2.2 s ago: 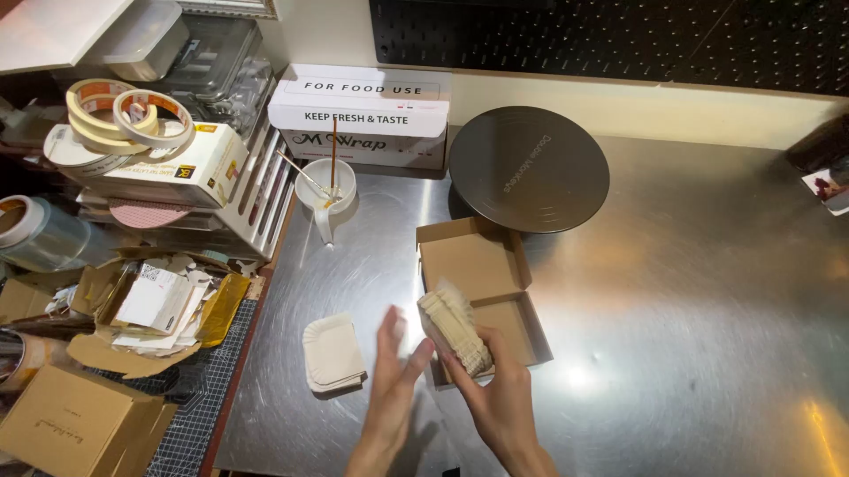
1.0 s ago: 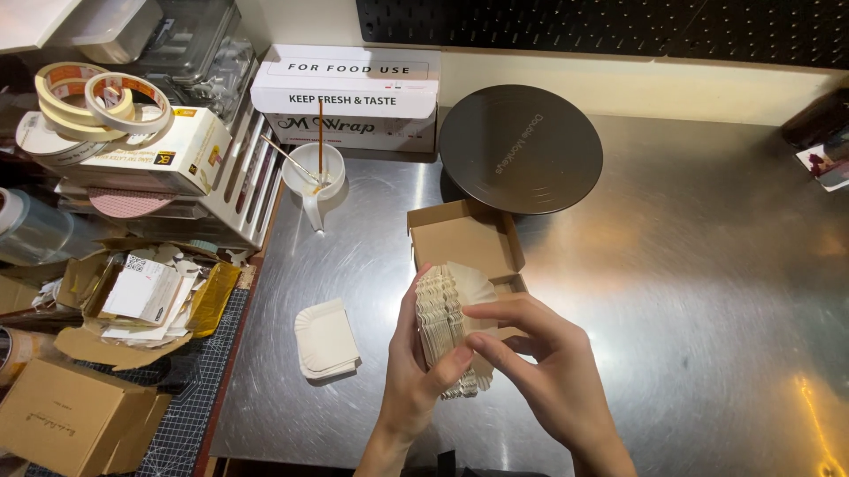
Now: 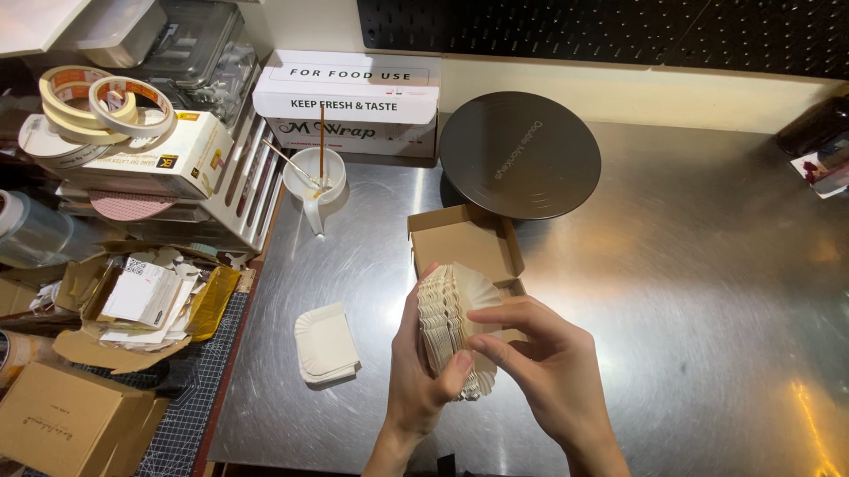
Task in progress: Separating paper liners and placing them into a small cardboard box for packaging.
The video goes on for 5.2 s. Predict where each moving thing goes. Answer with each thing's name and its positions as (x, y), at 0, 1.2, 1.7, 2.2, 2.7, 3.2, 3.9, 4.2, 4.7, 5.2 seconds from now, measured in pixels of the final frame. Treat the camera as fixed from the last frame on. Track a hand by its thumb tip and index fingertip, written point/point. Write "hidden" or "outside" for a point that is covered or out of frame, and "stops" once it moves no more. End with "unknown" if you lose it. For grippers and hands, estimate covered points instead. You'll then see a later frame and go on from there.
stack of white paper liners: (444, 329) (438, 316) (435, 315) (438, 312) (440, 314) (426, 317) (429, 311) stops
bunch of white fluted paper liners: (480, 310) (469, 301) (479, 299) (471, 295) (479, 299) (479, 303) (466, 299) (467, 297) (467, 296) (477, 295)
left hand: (468, 357)/(440, 269) (464, 335)/(427, 261) (461, 337)/(423, 263) (464, 333)/(428, 259) (468, 344)/(426, 259) (452, 336)/(419, 263) (457, 331)/(421, 260) (463, 332)/(420, 259) (458, 338)/(417, 260) (455, 329)/(423, 262)
right hand: (475, 342)/(473, 318) (465, 332)/(459, 305) (493, 305)/(490, 305) (483, 318)/(467, 305) (462, 333)/(475, 309) (491, 315)/(486, 311) (487, 310)/(476, 299) (463, 330)/(454, 323) (466, 327)/(455, 324) (469, 303)/(489, 318)

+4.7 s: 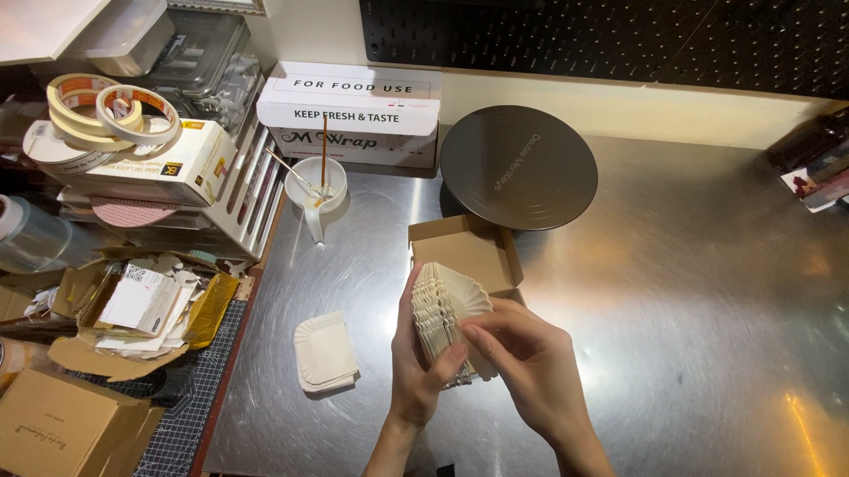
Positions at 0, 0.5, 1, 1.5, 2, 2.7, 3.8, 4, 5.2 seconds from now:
right hand: (470, 334)/(459, 331) (472, 311)/(492, 326) (468, 330)/(458, 329) (472, 333)/(461, 329) (470, 309)/(489, 326) (468, 335)/(460, 324) (471, 324)/(452, 305) (468, 325)/(455, 312) (484, 321)/(459, 316)

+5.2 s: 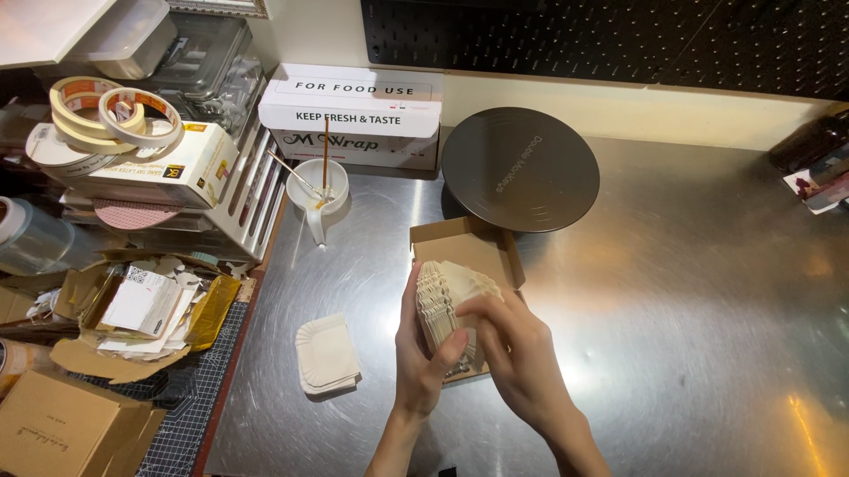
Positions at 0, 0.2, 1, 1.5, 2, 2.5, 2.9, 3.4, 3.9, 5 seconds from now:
right hand: (486, 323)/(461, 318) (463, 325)/(457, 316) (473, 297)/(477, 301) (462, 315)/(450, 310) (461, 326)/(455, 323) (464, 310)/(473, 319) (458, 313)/(466, 313) (463, 324)/(452, 317) (467, 321)/(454, 326) (457, 326)/(445, 313)

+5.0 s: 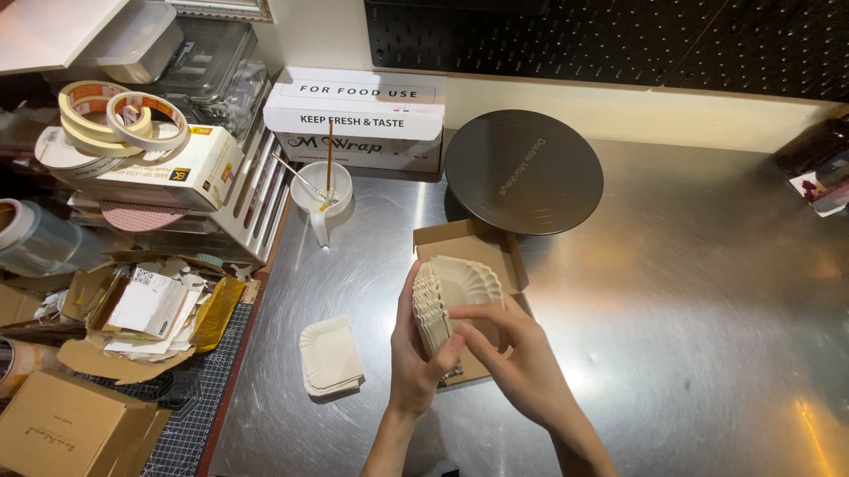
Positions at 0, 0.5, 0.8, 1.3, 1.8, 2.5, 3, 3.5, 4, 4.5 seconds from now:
right hand: (460, 329)/(447, 316) (461, 334)/(458, 325) (471, 323)/(462, 322) (473, 325)/(483, 265) (464, 336)/(460, 326) (464, 335)/(463, 325) (470, 314)/(483, 305) (458, 332)/(451, 323) (467, 328)/(451, 328) (473, 325)/(465, 300)

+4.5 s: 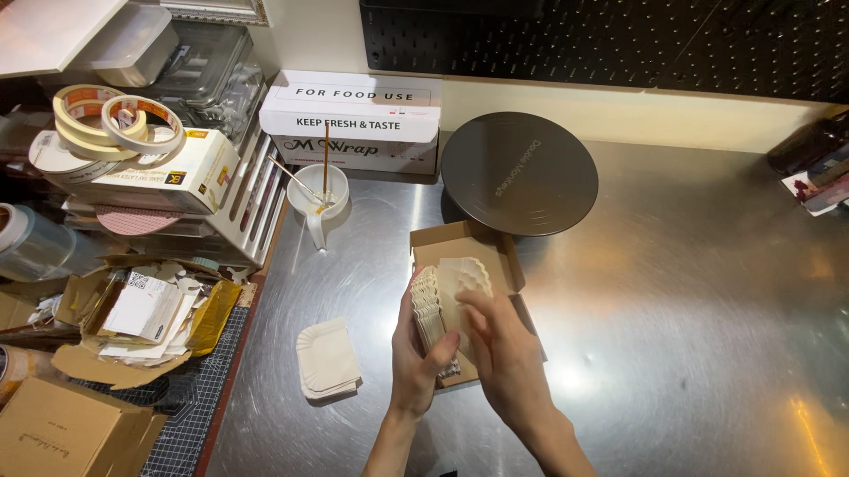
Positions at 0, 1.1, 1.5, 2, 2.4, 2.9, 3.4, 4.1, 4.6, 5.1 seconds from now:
bunch of white fluted paper liners: (464, 289) (477, 286) (469, 287) (467, 287) (473, 284) (478, 294) (470, 296) (482, 293) (485, 293) (467, 291)
left hand: (458, 333)/(425, 269) (462, 341)/(425, 268) (443, 334)/(415, 268) (452, 341)/(419, 264) (460, 346)/(425, 266) (463, 342)/(432, 282) (456, 339)/(433, 276) (470, 349)/(433, 270) (463, 346)/(426, 270) (454, 338)/(421, 269)
right hand: (471, 324)/(463, 299) (468, 316)/(475, 330) (464, 327)/(465, 314) (448, 331)/(449, 328) (457, 328)/(459, 320) (476, 314)/(475, 317) (465, 328)/(450, 316) (459, 337)/(471, 325) (473, 323)/(470, 326) (471, 327)/(451, 318)

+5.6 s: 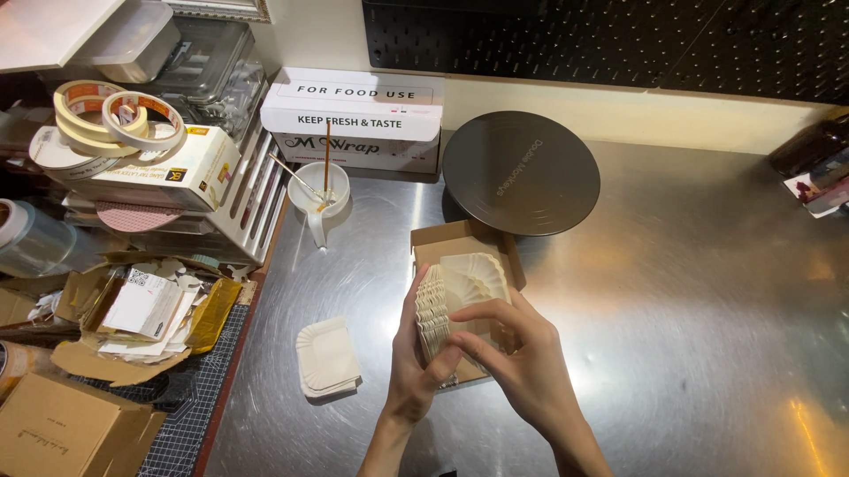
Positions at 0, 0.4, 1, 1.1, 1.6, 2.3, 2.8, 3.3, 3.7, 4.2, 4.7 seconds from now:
stack of white paper liners: (432, 319) (434, 320) (419, 320) (424, 322) (410, 351) (407, 342) (413, 342) (422, 328) (444, 327) (439, 325) (439, 320)
bunch of white fluted paper liners: (475, 291) (477, 292) (475, 290) (473, 288) (453, 341) (455, 338) (450, 342) (462, 340) (462, 340) hidden hidden
left hand: (462, 344)/(427, 267) (461, 345)/(425, 267) (441, 335)/(410, 270) (446, 333)/(414, 276) (420, 344)/(416, 318) (417, 335)/(409, 321) (422, 333)/(418, 319) (433, 335)/(412, 276) (456, 339)/(441, 278) (450, 338)/(440, 281) (448, 335)/(423, 271)
right hand: (452, 336)/(453, 324) (453, 335)/(456, 321) (467, 314)/(467, 322) (465, 310)/(470, 315) (454, 354)/(466, 362) (459, 339)/(484, 330) (459, 355)/(469, 320) (444, 338)/(428, 324) (463, 345)/(453, 329) (471, 342)/(462, 335) (457, 352)/(447, 339)

